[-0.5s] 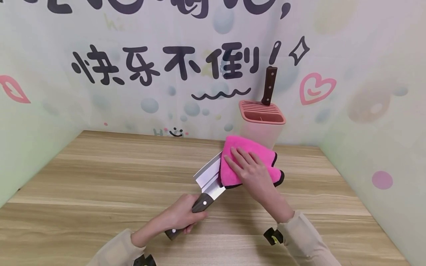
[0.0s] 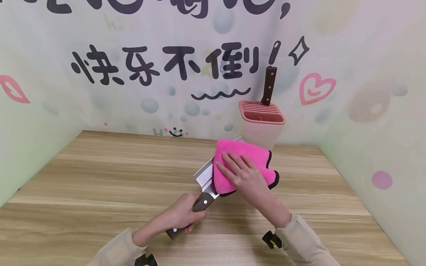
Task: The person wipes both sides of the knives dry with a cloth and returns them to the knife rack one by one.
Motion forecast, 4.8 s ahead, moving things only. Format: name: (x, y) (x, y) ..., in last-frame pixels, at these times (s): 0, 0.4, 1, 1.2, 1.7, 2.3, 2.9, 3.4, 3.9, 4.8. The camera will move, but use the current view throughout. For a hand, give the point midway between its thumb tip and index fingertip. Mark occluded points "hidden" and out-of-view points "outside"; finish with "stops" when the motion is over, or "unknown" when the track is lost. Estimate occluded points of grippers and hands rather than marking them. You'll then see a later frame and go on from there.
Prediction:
steel cleaver with dark handle: (209, 185) (205, 186) (201, 195) (201, 195) (204, 186) (211, 184) stops
pink cloth with black trim: (243, 168) (236, 171) (229, 176) (228, 176) (234, 171) (246, 164) (254, 159) (256, 159) (253, 161) (241, 170)
right hand: (223, 167) (218, 174) (211, 182) (210, 183) (216, 175) (228, 163) (237, 157) (240, 156) (236, 159) (222, 172)

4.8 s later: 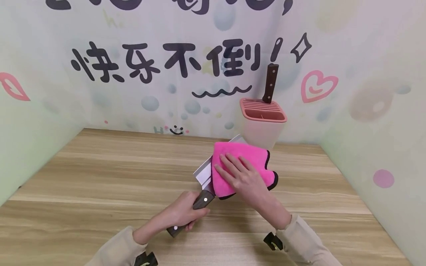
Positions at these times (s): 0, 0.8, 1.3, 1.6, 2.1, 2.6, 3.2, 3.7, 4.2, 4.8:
steel cleaver with dark handle: (209, 183) (201, 185) (201, 187) (205, 183) (211, 182) (212, 183) (211, 183) (211, 182) (207, 182) (202, 184)
pink cloth with black trim: (242, 168) (233, 176) (232, 177) (236, 173) (246, 166) (255, 160) (257, 160) (249, 166) (240, 174) (233, 179)
right hand: (222, 170) (213, 180) (213, 181) (218, 176) (227, 167) (238, 159) (240, 158) (230, 166) (220, 176) (216, 183)

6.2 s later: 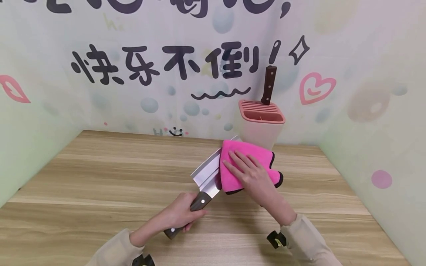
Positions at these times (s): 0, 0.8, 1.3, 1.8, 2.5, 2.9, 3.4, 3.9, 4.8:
steel cleaver with dark handle: (210, 183) (210, 184) (210, 184) (210, 183) (200, 186) (199, 186) (205, 183) (208, 184) (209, 185)
pink cloth with black trim: (248, 166) (256, 162) (254, 164) (247, 171) (232, 182) (231, 183) (237, 177) (250, 168) (260, 165)
right hand: (231, 167) (240, 160) (238, 163) (228, 171) (212, 186) (212, 188) (219, 181) (232, 169) (242, 163)

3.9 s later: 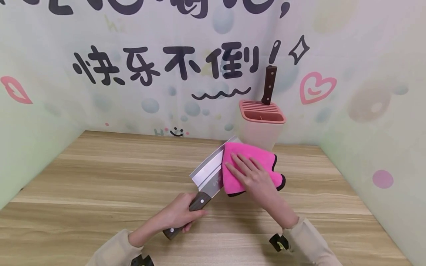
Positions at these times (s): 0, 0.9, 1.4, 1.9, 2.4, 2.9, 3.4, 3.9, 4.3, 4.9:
steel cleaver with dark handle: (209, 183) (210, 185) (210, 185) (204, 187) (198, 201) (200, 192) (209, 185) stops
pink cloth with black trim: (250, 168) (260, 164) (250, 169) (236, 179) (228, 182) (231, 179) (243, 171) (254, 163) stops
right hand: (233, 169) (242, 163) (231, 169) (216, 180) (208, 186) (212, 183) (225, 171) (237, 162) (241, 160) (236, 162)

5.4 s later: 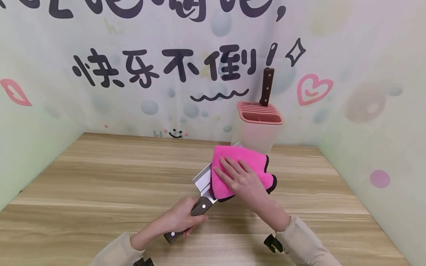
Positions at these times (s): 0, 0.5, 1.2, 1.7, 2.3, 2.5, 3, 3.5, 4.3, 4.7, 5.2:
steel cleaver with dark handle: (208, 188) (201, 193) (199, 203) (206, 189) (211, 188) (211, 188) (211, 189) (211, 188) (209, 188) (203, 188) (199, 191)
pink cloth with black trim: (241, 171) (230, 177) (225, 178) (236, 171) (247, 163) (251, 162) (254, 160) (255, 161) (242, 172) (234, 180) (230, 181)
right hand: (222, 173) (211, 181) (208, 184) (218, 174) (231, 163) (235, 161) (239, 159) (239, 160) (224, 173) (215, 181) (213, 187)

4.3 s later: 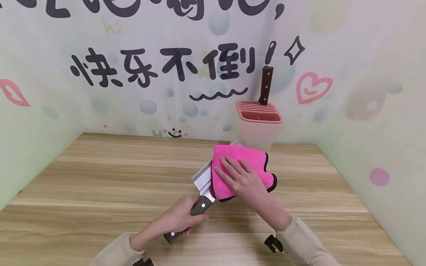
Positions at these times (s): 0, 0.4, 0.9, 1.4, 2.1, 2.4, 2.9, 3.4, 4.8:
steel cleaver with dark handle: (208, 187) (202, 188) (199, 191) (202, 185) (208, 183) (208, 183) (207, 183) (207, 181) (207, 177)
pink cloth with black trim: (241, 171) (233, 179) (229, 180) (233, 176) (248, 166) (253, 164) (256, 161) (256, 157) (236, 169)
left hand: (204, 216) (205, 215) (206, 213) (204, 211) (199, 211) (198, 211) (201, 210) (201, 204) (206, 195)
right hand: (223, 173) (214, 180) (212, 186) (215, 180) (232, 167) (237, 164) (244, 160) (247, 157) (221, 167)

